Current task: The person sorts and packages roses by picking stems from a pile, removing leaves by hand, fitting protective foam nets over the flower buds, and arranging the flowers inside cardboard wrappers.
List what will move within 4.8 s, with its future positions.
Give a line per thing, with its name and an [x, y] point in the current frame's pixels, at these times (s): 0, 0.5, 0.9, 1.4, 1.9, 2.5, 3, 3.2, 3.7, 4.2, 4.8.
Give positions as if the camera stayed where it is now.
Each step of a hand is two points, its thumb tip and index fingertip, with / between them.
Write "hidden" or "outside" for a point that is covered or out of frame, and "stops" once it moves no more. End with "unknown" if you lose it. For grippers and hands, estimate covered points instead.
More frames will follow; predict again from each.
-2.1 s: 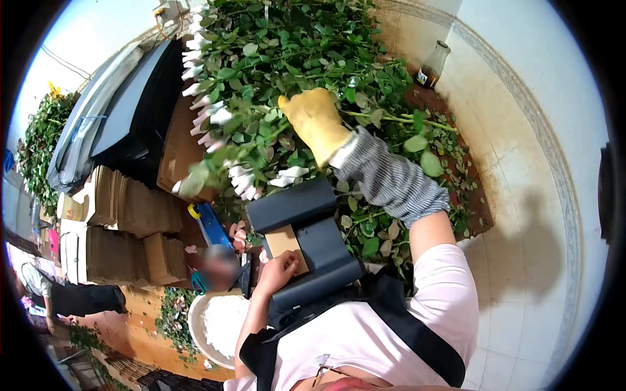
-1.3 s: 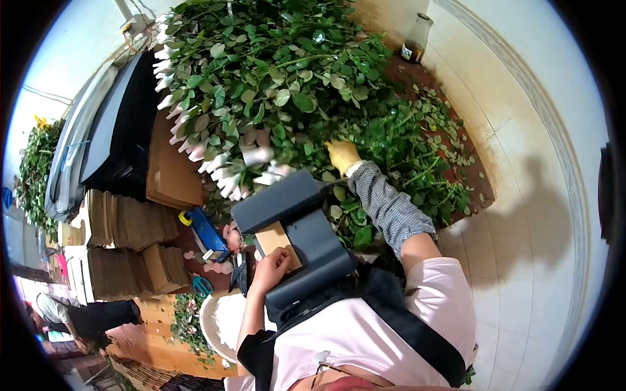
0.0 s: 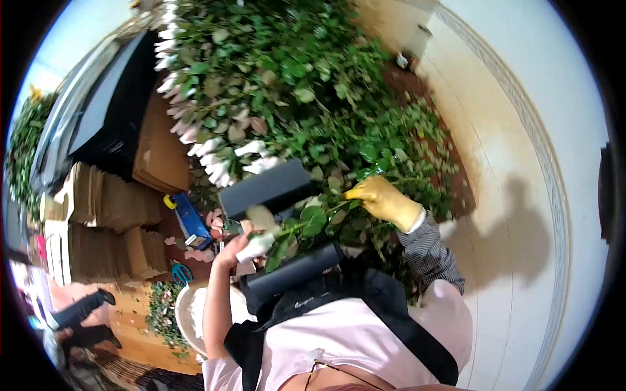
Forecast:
long-stemmed rose: [337, 210] [338, 238] [334, 229] [323, 234] [330, 234] stops
long-stemmed rose: [342, 203] [371, 188] [368, 176] [323, 210] [337, 223] stops
long-stemmed rose: hidden hidden hidden hidden hidden [278, 78] [277, 104] [296, 112] [298, 122] [287, 77] [338, 212]
long-stemmed rose: hidden hidden hidden hidden hidden hidden [266, 141] [293, 151] [292, 164] hidden hidden
white foam net: [235, 228] [257, 243] [274, 253] [273, 255] hidden hidden hidden hidden hidden hidden hidden
white foam net: [255, 247] [269, 190] [298, 157] [255, 226] hidden hidden hidden hidden hidden hidden hidden
white foam net: hidden hidden hidden hidden hidden hidden [181, 176] [205, 117] [202, 143] [191, 90] [258, 222]
left hand: [251, 227]/[263, 235] [269, 262]/[271, 251] [278, 260]/[273, 250] [274, 258]/[272, 248] [267, 260]/[269, 244] [264, 257]/[271, 241] [267, 254]/[274, 240] [268, 254]/[272, 240] [268, 253]/[272, 240] stops
right hand: [361, 199]/[348, 196] [391, 189]/[381, 184] [407, 184]/[386, 171] [344, 204]/[330, 204] [347, 228]/[343, 220] [268, 93]/[262, 77] [279, 104]/[271, 104] [313, 112]/[306, 108] [315, 125]/[300, 117] [305, 82]/[304, 80] [353, 213]/[348, 211]

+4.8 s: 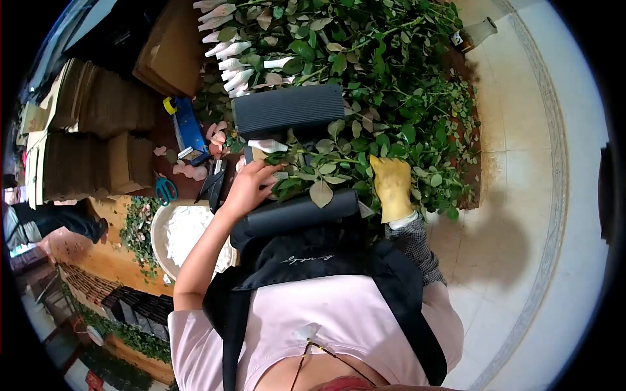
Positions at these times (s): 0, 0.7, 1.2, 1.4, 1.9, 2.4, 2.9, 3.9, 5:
long-stemmed rose: [357, 159] [354, 163] [356, 162] [349, 158] [347, 169] [353, 162] [354, 169] hidden hidden
long-stemmed rose: hidden hidden hidden hidden hidden hidden hidden [370, 149] [352, 162]
white foam net: [267, 146] [270, 152] [273, 156] [274, 158] [268, 166] [275, 165] hidden hidden hidden
left hand: [272, 186]/[276, 169] [269, 177]/[271, 149] [281, 165]/[278, 141] [275, 169]/[267, 148] [272, 169]/[270, 158] [272, 182]/[274, 154] [274, 183]/[282, 161] [274, 185]/[271, 165] [267, 181]/[276, 154]
right hand: [375, 166]/[371, 162] [369, 164]/[367, 155] [369, 166]/[368, 156] [380, 166]/[378, 145] [294, 159]/[282, 144] [345, 156]/[344, 142] [359, 45]/[346, 32] [407, 161]/[403, 150] [387, 135]/[389, 117]

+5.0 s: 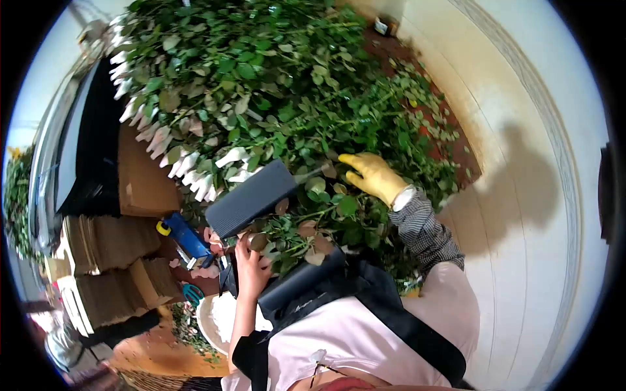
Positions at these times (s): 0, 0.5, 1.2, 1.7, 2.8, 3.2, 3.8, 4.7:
long-stemmed rose: hidden hidden [217, 116] [306, 116] [324, 118] hidden hidden hidden
long-stemmed rose: hidden hidden hidden hidden [283, 101] [283, 101] [318, 118] [330, 50]
white foam net: hidden hidden hidden hidden [192, 129] [192, 129] [240, 140] [228, 37]
right hand: [347, 174]/[341, 157] [239, 32]/[234, 19] [214, 94]/[217, 103] [318, 113]/[300, 104] [345, 112]/[348, 98] [287, 107]/[280, 90] [308, 119]/[305, 117] [384, 73]/[381, 63]

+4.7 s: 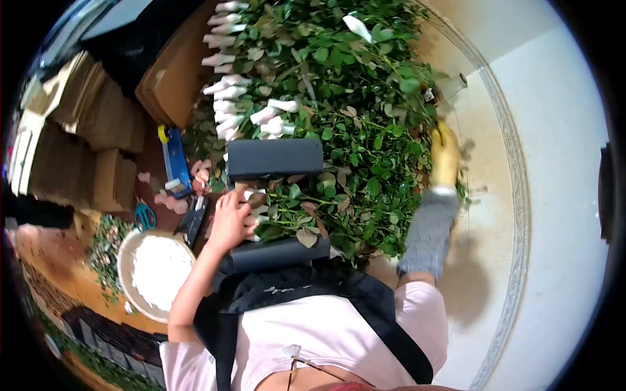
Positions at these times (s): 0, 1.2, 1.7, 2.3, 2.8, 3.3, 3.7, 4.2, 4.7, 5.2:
long-stemmed rose: [328, 202] [328, 202] [328, 202] [328, 202] [307, 193] stops
long-stemmed rose: [416, 93] [306, 185] [306, 185] [306, 185] [306, 185] [306, 185] [313, 182] [311, 182] [311, 188] [311, 188]
white foam net: [251, 236] [253, 235] [229, 221] hidden hidden hidden hidden hidden hidden hidden
white foam net: [256, 210] [256, 210] [256, 210] [253, 209] [223, 209] hidden hidden hidden hidden hidden
white foam net: [252, 196] [252, 196] [252, 196] [252, 196] [252, 196] [211, 208] hidden hidden hidden hidden
white foam net: [358, 27] [253, 183] [253, 183] [253, 183] [253, 183] [253, 183] [256, 184] [148, 248] hidden hidden
left hand: [252, 224]/[247, 210] [249, 236]/[240, 237] [240, 221]/[231, 220] [249, 210]/[238, 211] [229, 203]/[224, 207] [198, 205]/[203, 207] [252, 189]/[244, 192] [156, 248]/[139, 247] [236, 213]/[235, 206] [233, 219]/[233, 213]
right hand: [435, 131]/[436, 123] [271, 234]/[274, 225] [268, 227]/[275, 221] [264, 212]/[269, 202] [265, 206]/[269, 196] [269, 196]/[275, 191] [275, 192]/[282, 191] [271, 195]/[280, 191] [267, 218]/[271, 208] [265, 225]/[266, 212]

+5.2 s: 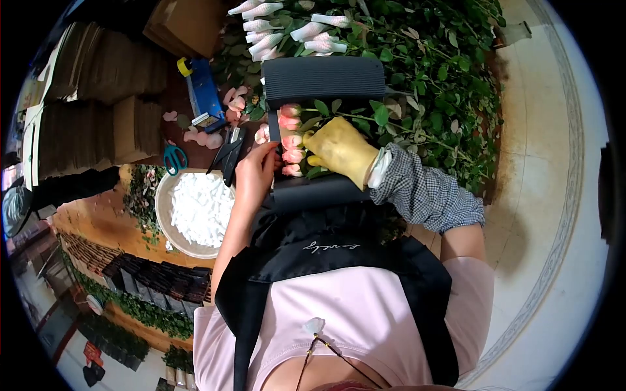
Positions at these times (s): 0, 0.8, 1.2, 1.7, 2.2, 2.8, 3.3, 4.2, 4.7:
black corrugated wrapper: [325, 127] [325, 127] [325, 127] [325, 127] [325, 127] [325, 137] [317, 134] [345, 149] [345, 138]
small brown cardboard piece: hidden hidden hidden hidden hidden hidden [131, 118] [291, 141] [296, 140]
long-stemmed rose: [359, 126] [359, 134] [361, 130] [365, 131] [420, 150] hidden hidden hidden hidden
left hand: [273, 153]/[274, 145] [298, 158]/[294, 143] [272, 137]/[272, 130] [267, 129]/[268, 129] [297, 140]/[297, 140] [236, 126]/[245, 120] [139, 132]/[120, 127] [289, 135]/[284, 141] [312, 192]/[302, 155]
right hand: [312, 159]/[313, 143] [309, 140]/[312, 132] [306, 128]/[310, 113] [302, 127]/[308, 120] [381, 228]/[360, 206] [333, 169]/[313, 126] [319, 145]/[304, 113] [336, 144]/[329, 130] [337, 145]/[329, 114]

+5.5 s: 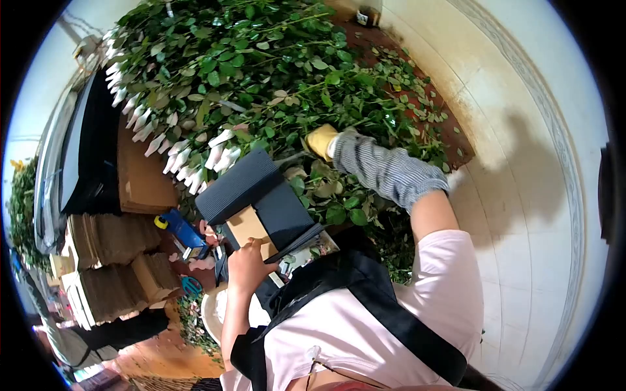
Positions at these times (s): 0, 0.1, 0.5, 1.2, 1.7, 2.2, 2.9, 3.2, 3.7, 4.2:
long-stemmed rose: [315, 143] [312, 133] [308, 115] [337, 205] [327, 209] [325, 215] [322, 214] [317, 214] [324, 215] [310, 202]
long-stemmed rose: hidden hidden hidden hidden hidden [221, 59] [284, 111] [282, 109] hidden hidden
long-stemmed rose: hidden hidden hidden hidden hidden hidden hidden [196, 62] [245, 122] [323, 212]
left hand: [275, 264]/[260, 244] [274, 265]/[259, 246] [284, 263]/[257, 248] [264, 259]/[265, 238] [264, 261]/[266, 229] [265, 260]/[259, 250] [265, 258]/[260, 248] [265, 257]/[260, 248] [265, 263]/[259, 248] [243, 235]/[247, 238]
right hand: [316, 148]/[313, 145] [314, 137]/[310, 134] [335, 88]/[326, 88] [353, 199]/[338, 179] [210, 45]/[208, 34] [220, 65]/[222, 60] [287, 103]/[278, 97] [198, 70]/[193, 62] [246, 109]/[243, 109] [338, 204]/[329, 204]

